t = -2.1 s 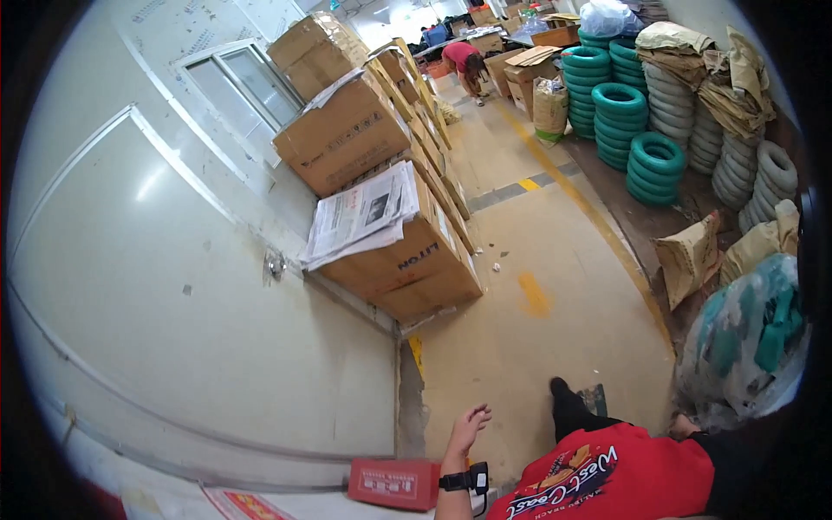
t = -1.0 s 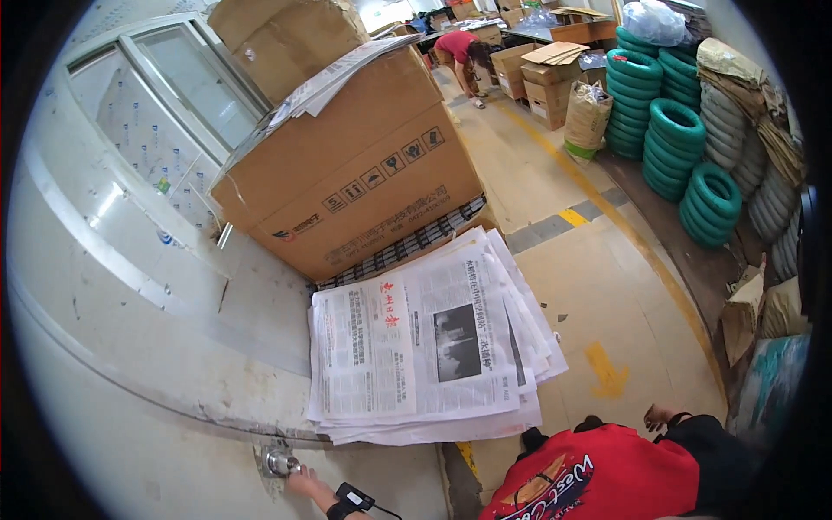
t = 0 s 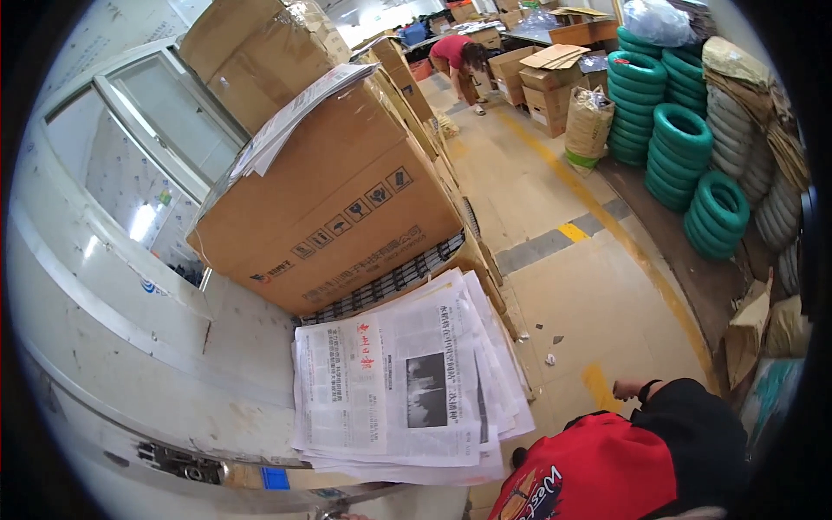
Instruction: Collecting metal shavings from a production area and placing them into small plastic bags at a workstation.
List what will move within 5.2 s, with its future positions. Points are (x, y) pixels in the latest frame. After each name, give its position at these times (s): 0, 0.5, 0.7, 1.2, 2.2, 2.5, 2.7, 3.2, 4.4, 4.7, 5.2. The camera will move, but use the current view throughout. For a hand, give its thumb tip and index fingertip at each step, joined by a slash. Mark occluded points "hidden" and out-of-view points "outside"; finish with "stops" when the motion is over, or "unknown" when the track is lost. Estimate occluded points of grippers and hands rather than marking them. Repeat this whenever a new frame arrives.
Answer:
left hand: outside/(338, 517) outside outside unknown
right hand: (616, 397)/(616, 399) (605, 365)/(607, 365) (586, 404)/(586, 403) (536, 463)/(535, 461) (353, 495)/(357, 494) (339, 467)/(344, 468) (338, 454)/(342, 455) (306, 434)/(313, 435) (265, 293)/(267, 294) (255, 274)/(256, 275) (251, 266)/(253, 265)

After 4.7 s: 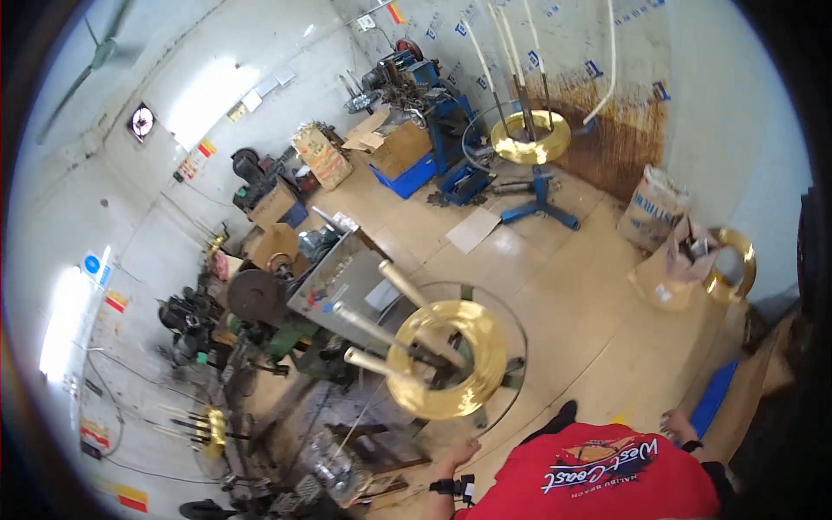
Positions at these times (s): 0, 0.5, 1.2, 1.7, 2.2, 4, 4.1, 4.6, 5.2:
left hand: (480, 444)/(477, 443) (523, 289)/(519, 291) (410, 235)/(409, 241) (372, 209)/(374, 215) (343, 213)/(346, 217) (323, 234)/(326, 235) (323, 235)/(325, 237) (315, 243)/(317, 244) (320, 242)/(321, 243)
right hand: (665, 428)/(662, 419) (656, 316)/(657, 317) (487, 209)/(484, 212) (462, 178)/(464, 179) (389, 164)/(388, 167) (321, 292)/(322, 293) (323, 296)/(324, 297) (316, 327)/(312, 332) (324, 314)/(317, 318)

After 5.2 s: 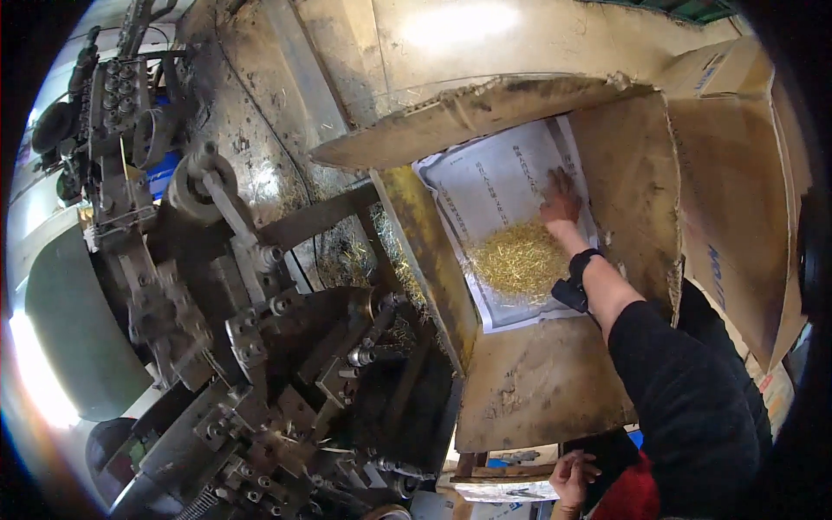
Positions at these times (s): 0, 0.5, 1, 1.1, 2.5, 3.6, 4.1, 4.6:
clump of golden metal shavings: (517, 260) (504, 277) (504, 288) (504, 290) hidden outside outside outside
left hand: (578, 458)/(581, 451) (580, 459)/(583, 452) (573, 459)/(575, 453) (572, 461)/(574, 455) (606, 512)/(605, 503) outside outside outside
right hand: (542, 205)/(547, 176) (508, 263)/(515, 242) (507, 294)/(506, 284) (504, 292)/(502, 288) unknown

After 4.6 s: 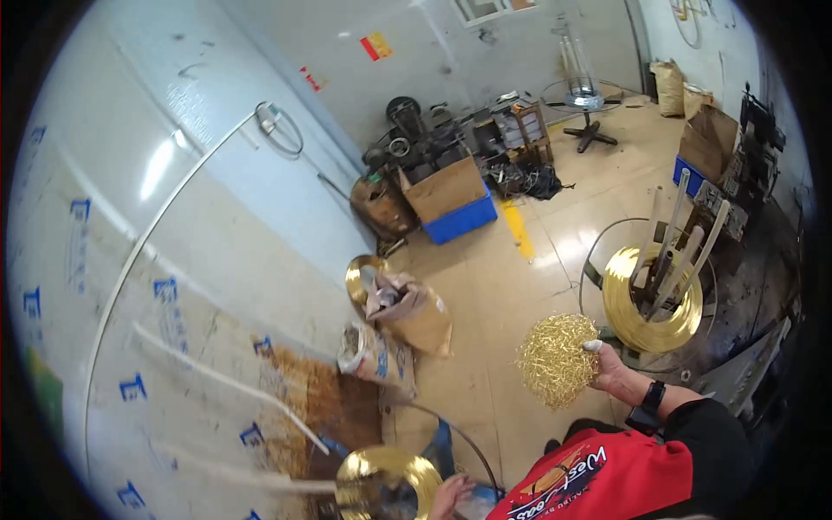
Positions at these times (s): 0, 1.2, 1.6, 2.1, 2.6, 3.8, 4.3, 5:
clump of golden metal shavings: (559, 359) (526, 141) (537, 127) (581, 99) (633, 115) (538, 145) (518, 154) (520, 162)
left hand: (461, 479)/(467, 474) (408, 234)/(412, 238) (434, 203)/(438, 207) (481, 148)/(484, 152) (549, 98)/(552, 102) (426, 174)/(433, 176) (426, 171)/(432, 170) (426, 168)/(432, 168)
right hand: (586, 346)/(570, 343) (536, 131)/(534, 133) (549, 118)/(547, 121) (590, 96)/(589, 100) (641, 112)/(641, 117) (545, 133)/(543, 138) (524, 140)/(524, 147) (526, 145)/(527, 154)

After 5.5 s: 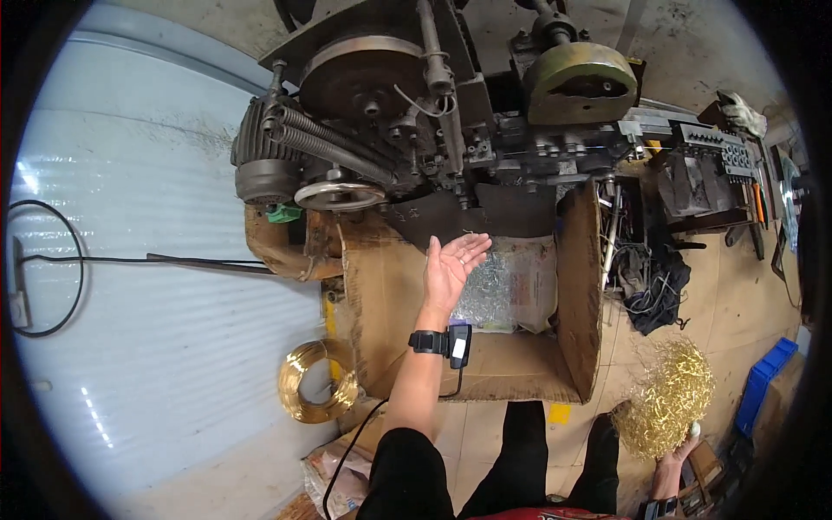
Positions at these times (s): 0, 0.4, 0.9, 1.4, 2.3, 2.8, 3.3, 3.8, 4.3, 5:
clump of golden metal shavings: (666, 400) (662, 393) (671, 400) (713, 424) hidden hidden hidden hidden hidden hidden
left hand: (432, 236)/(475, 234) (419, 253)/(465, 240) (452, 308)/(451, 303) (639, 361)/(636, 344) (792, 296)/(785, 299) unknown
right hand: (694, 422)/(685, 406) (694, 415)/(684, 398) (698, 428)/(690, 407) (717, 447)/(717, 428) unknown

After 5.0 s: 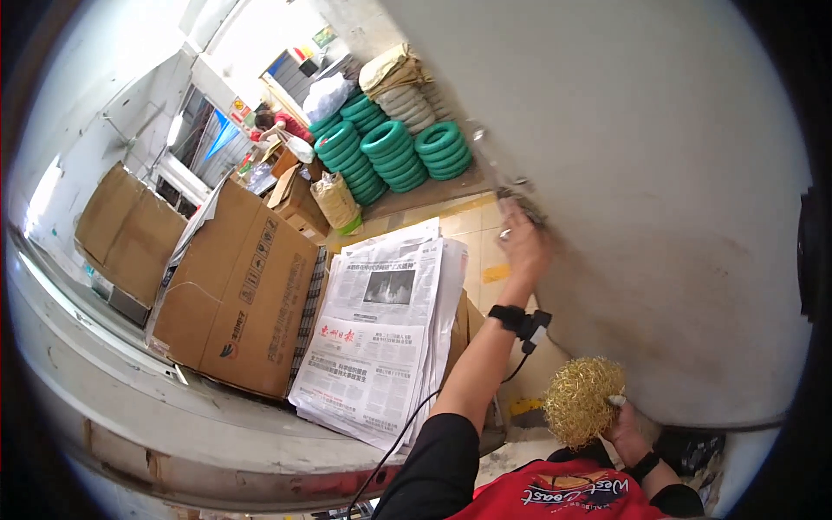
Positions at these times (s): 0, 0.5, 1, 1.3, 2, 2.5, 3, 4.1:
grey door with metal knob: (637, 195) (702, 152) (742, 142) (742, 159) (647, 178) (701, 493) (701, 493) hidden
clump of golden metal shavings: (582, 402) (589, 281) (603, 191) (611, 161) (622, 165) (631, 265) (626, 320) (722, 139)
left hand: (542, 233)/(509, 201) (631, 150)/(628, 122) (679, 132)/(682, 113) (666, 145)/(677, 134) (551, 161)/(551, 161) (574, 336)/(576, 362) (583, 310)/(581, 334) (663, 120)/(664, 128)
right hand: (614, 398)/(599, 386) (606, 261)/(592, 259) (600, 218)/(591, 219) (612, 168)/(605, 169) (618, 161)/(621, 158) (633, 283)/(641, 286) (590, 311)/(601, 320) (731, 148)/(729, 148)

